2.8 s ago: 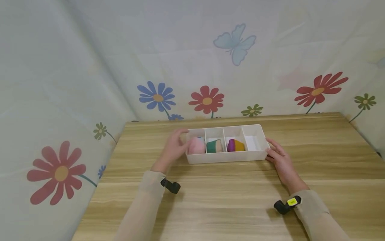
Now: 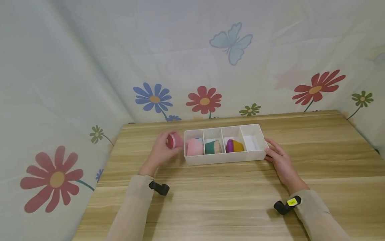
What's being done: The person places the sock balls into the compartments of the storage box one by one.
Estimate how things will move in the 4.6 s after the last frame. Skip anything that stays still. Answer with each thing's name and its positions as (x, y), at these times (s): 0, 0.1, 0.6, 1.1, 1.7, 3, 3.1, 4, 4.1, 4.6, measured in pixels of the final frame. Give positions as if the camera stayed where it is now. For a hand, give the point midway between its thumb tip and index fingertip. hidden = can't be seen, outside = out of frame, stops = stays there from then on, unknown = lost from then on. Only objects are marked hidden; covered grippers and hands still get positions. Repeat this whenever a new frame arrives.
pink and red sock ball: (175, 141) (175, 140) (178, 137) (185, 136) (192, 137) (210, 136) (212, 136) (226, 137) (228, 136) (236, 136)
left hand: (176, 139) (176, 139) (179, 136) (186, 134) (193, 135) (211, 135) (212, 135) (226, 135) (227, 135) (235, 135)

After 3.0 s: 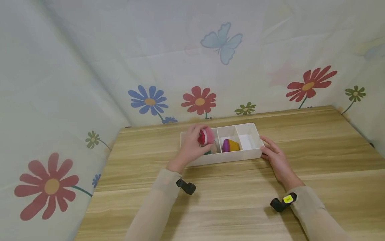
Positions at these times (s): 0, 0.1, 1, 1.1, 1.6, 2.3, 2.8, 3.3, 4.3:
pink and red sock ball: (206, 137) (207, 136) (221, 136) (223, 136) (232, 135) (245, 135) (251, 136) (250, 139) (248, 140)
left hand: (206, 135) (208, 135) (221, 135) (222, 134) (230, 134) (244, 134) (249, 135) (248, 135) (234, 137)

